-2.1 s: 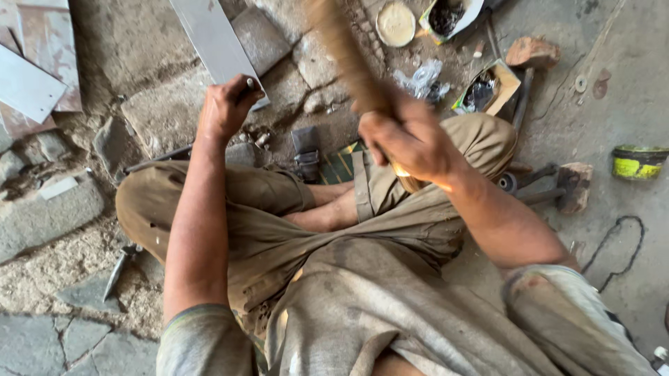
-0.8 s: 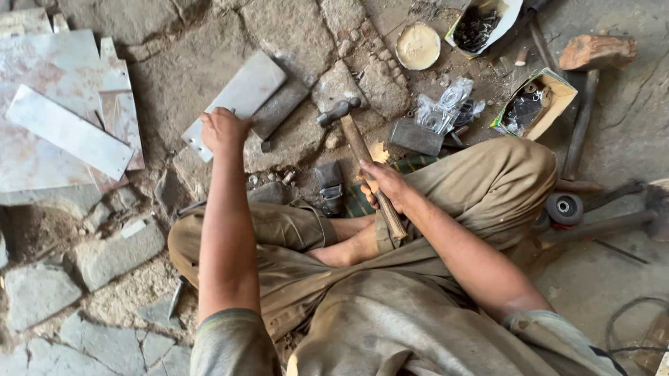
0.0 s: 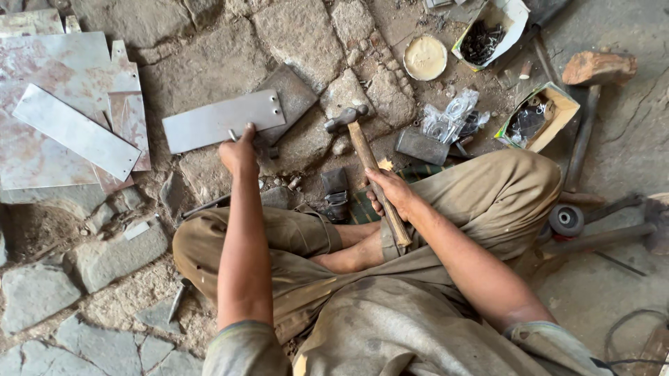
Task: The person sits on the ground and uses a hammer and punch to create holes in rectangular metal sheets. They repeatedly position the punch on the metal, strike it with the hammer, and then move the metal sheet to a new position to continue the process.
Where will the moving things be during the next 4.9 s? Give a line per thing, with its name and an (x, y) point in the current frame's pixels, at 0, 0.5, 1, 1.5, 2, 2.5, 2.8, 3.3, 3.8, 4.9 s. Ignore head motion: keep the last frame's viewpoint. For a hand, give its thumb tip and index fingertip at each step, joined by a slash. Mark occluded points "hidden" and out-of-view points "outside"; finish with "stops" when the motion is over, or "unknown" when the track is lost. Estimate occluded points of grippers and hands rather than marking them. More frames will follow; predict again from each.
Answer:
ball-peen hammer with wooden handle: (367, 159) (370, 165) (367, 161) (366, 159) (364, 158) (369, 162) (369, 145) (336, 102) (325, 126) (357, 106)
thin steel punch: (232, 136) (295, 180) (290, 176) stops
small dark steel bar: (336, 198) (336, 198) hidden hidden hidden (255, 135) (245, 91) (244, 89) (245, 88) (273, 91)
left hand: (249, 124)/(245, 131) (294, 186)/(288, 176) (347, 198)/(343, 178) (348, 199)/(346, 191) (334, 194)/(326, 189) (269, 137)/(256, 124) (258, 87)/(249, 79) (259, 87)/(251, 80) (261, 85)/(252, 79) (286, 91)/(275, 73)
right hand: (369, 169)/(368, 183) (367, 170)/(368, 183) (365, 167)/(366, 179) (364, 166)/(366, 177) (361, 168)/(363, 178) (368, 172)/(371, 180) (371, 170)/(382, 166) (349, 128)/(364, 127) (344, 148)/(356, 141) (369, 140)/(372, 143)

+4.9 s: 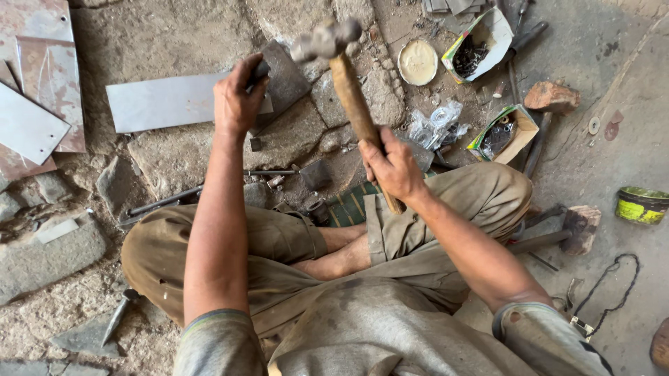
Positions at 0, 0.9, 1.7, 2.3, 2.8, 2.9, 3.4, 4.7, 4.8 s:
ball-peen hammer with wooden handle: (355, 104) (369, 144) (381, 110) (354, 139) (316, 110) (327, 88) (339, 106) (317, 104) (315, 92)
rectangular metal sheet with punched holes: (188, 100) (188, 100) (188, 100) (195, 98) (203, 122) (204, 122) (205, 122) (219, 122) (220, 121)
small dark steel bar: (258, 72) (240, 78) (258, 89) (199, 75) hidden hidden hidden (212, 95) (212, 94)
left hand: (266, 73)/(257, 50) (247, 82)/(238, 68) (263, 91)/(230, 47) (233, 131)/(235, 75) (239, 143)/(235, 91) (240, 143)/(235, 91) (241, 142)/(239, 91) (241, 104)/(218, 100) (241, 104)/(219, 102)
right hand: (366, 142)/(365, 145) (375, 169)/(370, 170) (354, 146)/(352, 137) (367, 162)/(370, 170) (342, 133)/(349, 142) (359, 128)/(360, 138) (362, 141)/(363, 147) (337, 129)/(350, 136) (344, 131)/(351, 137)

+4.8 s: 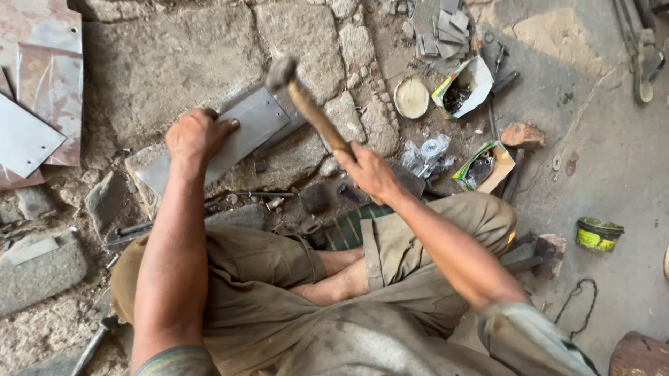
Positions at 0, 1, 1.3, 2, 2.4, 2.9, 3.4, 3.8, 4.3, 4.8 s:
ball-peen hammer with wooden handle: (319, 120) (332, 140) (321, 142) (317, 111) (333, 148) (387, 190) (387, 190) (387, 190) (387, 190) (381, 205)
rectangular metal sheet with punched holes: (217, 141) (215, 140) (215, 139) (216, 140) (214, 140) (232, 106) (250, 93) stops
thin steel punch: (269, 193) (269, 193) (269, 193) (269, 193) (269, 193) (269, 193) (269, 193) (269, 193) (269, 193) (242, 187)
small dark steel bar: (209, 114) (203, 112) (203, 112) (200, 115) (197, 114) (187, 131) (175, 150) (245, 153) (240, 158) hidden
small hollow steel socket: (260, 166) (260, 166) (260, 166) (260, 166) (260, 166) (260, 166) (283, 170) (299, 172) hidden hidden
left hand: (238, 125)/(215, 122) (234, 121)/(209, 116) (233, 120)/(210, 116) (230, 123)/(206, 116) (228, 119)/(206, 115) (268, 119)/(248, 102) (196, 145)/(193, 141) (263, 150)/(264, 151) (261, 158)/(255, 158) (270, 192)/(270, 182)
right hand: (342, 157)/(347, 164) (343, 170)/(351, 171) (335, 170)/(347, 170) (321, 146)/(330, 157) (334, 173)/(347, 179) (342, 199)/(348, 181) (242, 175)/(242, 161) (291, 175)/(299, 155) (318, 173)/(324, 159) (334, 191)/(345, 173)

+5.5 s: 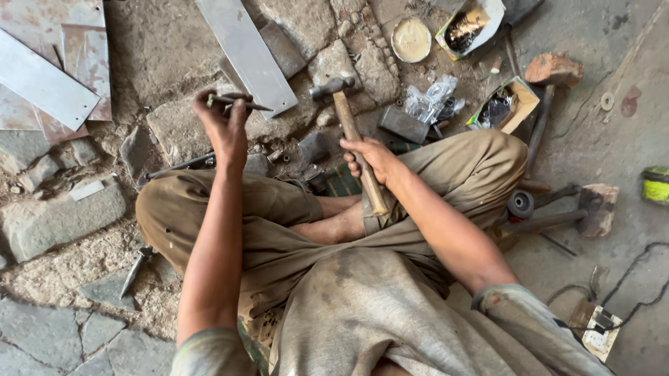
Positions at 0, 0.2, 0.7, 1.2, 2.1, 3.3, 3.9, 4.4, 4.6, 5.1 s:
ball-peen hammer with wooden handle: (351, 134) (355, 141) (362, 86) (305, 112) (336, 131) (215, 30) (233, 11) (252, 44) (272, 42) (247, 25)
rectangular metal sheet with punched holes: (246, 50) (246, 50) (246, 50) (246, 50) (244, 40) (240, 118) (244, 120) (246, 115) (245, 122) (246, 121)
thin steel punch: (240, 102) (250, 96) (271, 97) (272, 99) hidden (234, 81) (235, 83) stops
left hand: (238, 101)/(224, 94) (254, 95)/(244, 89) (279, 102)/(274, 95) (278, 103)/(276, 97) (270, 84)/(276, 47) (260, 89)/(232, 102) (258, 92)/(229, 100) (257, 90)/(228, 99) (256, 91)/(225, 96) (256, 94)/(223, 101)
right hand: (344, 142)/(347, 145) (358, 158)/(360, 156) (396, 142)/(391, 139) (347, 145)/(356, 137) (356, 149)/(354, 166) (322, 95)/(327, 95) (331, 102)/(335, 111) (318, 108)/(329, 116) (326, 110)/(338, 113) (307, 91)/(321, 104)

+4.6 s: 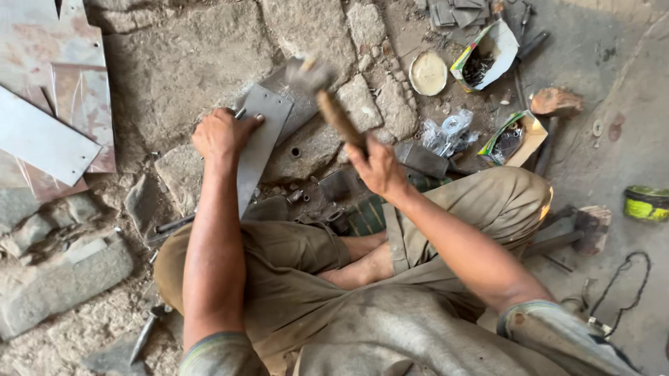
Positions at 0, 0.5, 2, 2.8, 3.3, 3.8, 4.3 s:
ball-peen hammer with wooden handle: (341, 120) (312, 101) (324, 121) (372, 175) (362, 183) (359, 180) (362, 177)
rectangular metal sheet with punched holes: (251, 151) (252, 150) (252, 153) (239, 151) (296, 80) (308, 78) (308, 78)
thin steel punch: (239, 114) (240, 115) (240, 116) (210, 145) (218, 161) (227, 178) (205, 190)
left hand: (262, 118)/(228, 123) (263, 121)/(225, 127) (267, 124)/(229, 123) (235, 153)/(210, 146) (303, 96)/(283, 90) (240, 180)/(228, 170) (317, 189)/(307, 162)
right hand: (345, 144)/(354, 144) (324, 125)/(335, 135) (334, 140)/(348, 146) (374, 168)/(373, 195) (368, 176)/(363, 203) (362, 175)/(355, 195) (358, 169)/(356, 161)

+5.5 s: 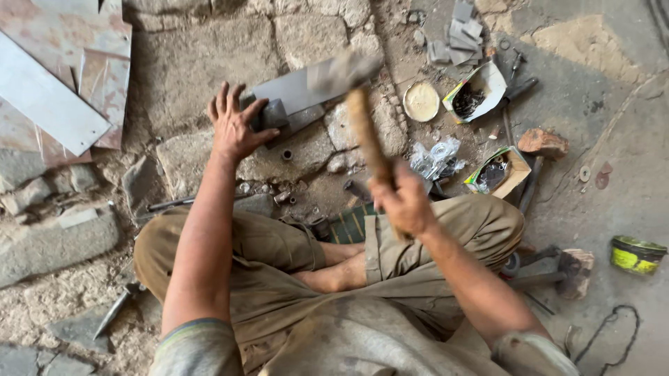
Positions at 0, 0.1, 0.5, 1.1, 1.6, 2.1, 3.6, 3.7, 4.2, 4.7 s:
ball-peen hammer with wooden handle: (368, 136) (408, 128) (353, 132) (383, 113) (382, 111) (340, 132) (360, 108) (374, 94) (336, 101) (330, 95)
rectangular metal sheet with punched holes: (293, 92) (304, 90) (297, 99) (286, 103) (269, 117) (258, 117) (290, 115) (295, 113) (306, 115) (308, 114)
chunky dark steel block: (272, 114) (272, 114) (281, 109) (259, 124) (255, 133) (282, 116) (317, 79) (314, 82) (294, 91) (284, 92)
left hand: (281, 137)/(267, 99) (282, 137)/(267, 101) (291, 130)/(277, 96) (265, 150)/(252, 110) (258, 158)/(244, 119) (282, 140)/(269, 104) (322, 104)/(301, 67) (319, 106)/(302, 68) (298, 119)/(285, 78) (291, 118)/(275, 81)
right hand: (375, 186)/(378, 185) (374, 178)/(374, 177) (364, 170)/(366, 166) (378, 162)/(373, 157) (383, 152)/(378, 152) (348, 163)/(353, 168) (366, 146)/(363, 147) (383, 143)/(377, 143) (357, 144)/(358, 147) (349, 144)/(349, 144)

